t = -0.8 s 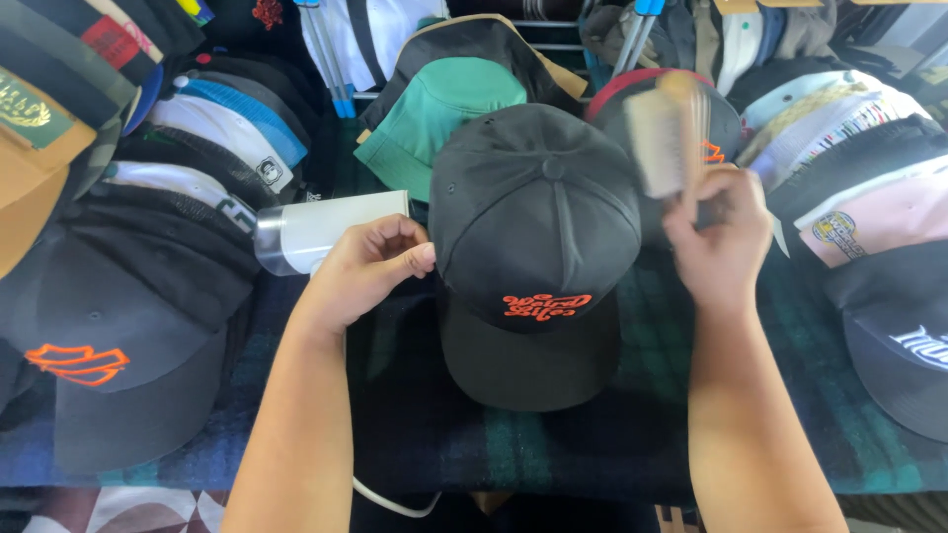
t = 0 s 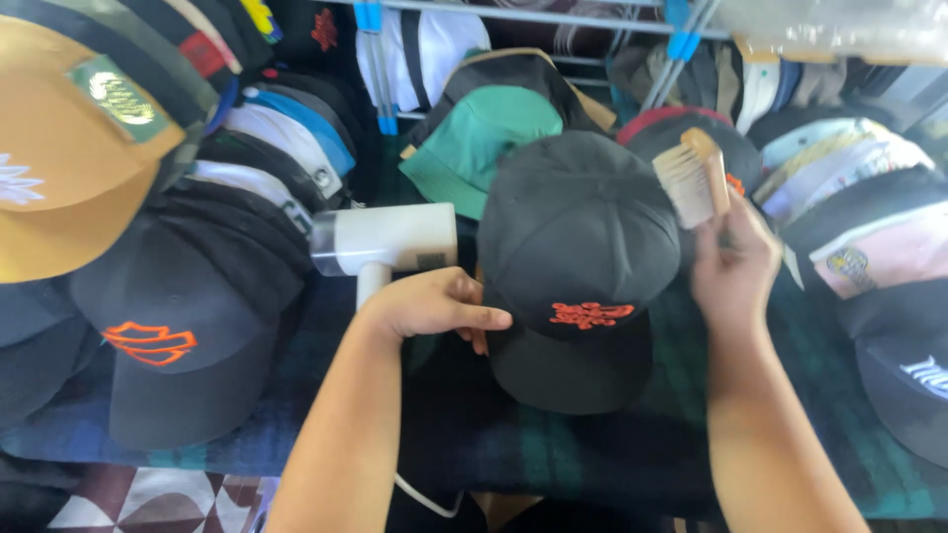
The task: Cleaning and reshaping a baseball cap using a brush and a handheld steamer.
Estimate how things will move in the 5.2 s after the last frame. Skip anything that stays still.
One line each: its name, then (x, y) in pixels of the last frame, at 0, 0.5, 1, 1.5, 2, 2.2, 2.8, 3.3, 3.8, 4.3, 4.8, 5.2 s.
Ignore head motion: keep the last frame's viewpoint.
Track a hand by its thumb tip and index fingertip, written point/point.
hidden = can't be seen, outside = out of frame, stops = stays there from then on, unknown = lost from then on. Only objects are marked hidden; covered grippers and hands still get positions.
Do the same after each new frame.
black baseball cap with orange script lettering: (575, 266) (563, 276) (565, 274) (565, 265) (562, 266) (555, 263) (559, 270) (556, 264) (564, 264) stops
wooden brush with white bristles: (711, 207) (511, 198) (700, 356) (532, 321) (522, 179) (513, 297) (611, 128) (540, 322) (696, 303) (552, 427) (826, 329) (768, 142)
left hand: (507, 324)/(490, 341) (500, 335)/(492, 347) (496, 338)/(485, 353) (493, 336)/(489, 350) (495, 333)/(485, 346) (493, 334)/(492, 340) (489, 333)/(480, 343) (494, 334)/(487, 345) (495, 339)/(489, 351) (496, 340)/(482, 355) (492, 339)/(475, 354) (494, 343)/(485, 358)
right hand: (710, 216)/(711, 187) (596, 160)/(505, 167) (741, 336)/(664, 321) (612, 311)/(537, 298) (640, 190)/(538, 207) (602, 234)/(569, 271) (675, 109)/(679, 121) (630, 321)/(543, 316) (763, 290)/(685, 293) (645, 432)/(558, 427) (839, 398)/(843, 393) (761, 226)/(788, 148)

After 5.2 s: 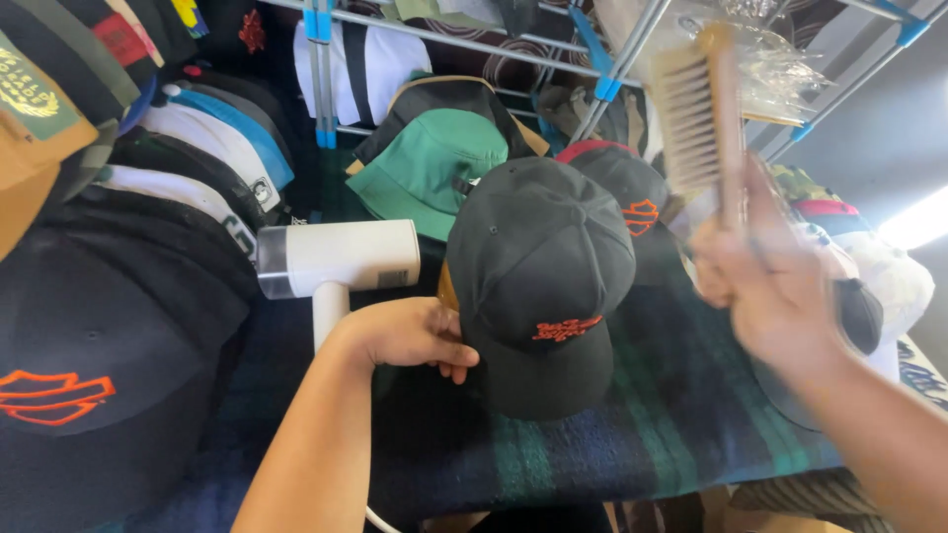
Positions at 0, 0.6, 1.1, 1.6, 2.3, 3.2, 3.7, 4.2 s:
black baseball cap with orange script lettering: (541, 284) (533, 282) (539, 285) (538, 280) (531, 291) (550, 278) (557, 268) (565, 259)
wooden brush with white bristles: (721, 178) (592, 394) (517, 278) (650, 324) (634, 354) stops
left hand: (476, 361)/(465, 376) (466, 363)/(449, 380) (460, 354)/(444, 363) (472, 358)/(454, 370) (472, 300)/(458, 302) (475, 296)/(454, 227) (478, 285)/(458, 210) (483, 284)/(463, 209)
right hand: (715, 245)/(726, 182) (652, 369)/(635, 362) (578, 270)/(524, 265) (656, 307)/(629, 300) (597, 274)/(592, 264) (620, 273)/(609, 217) (632, 256)/(614, 207) (626, 255)/(619, 225)

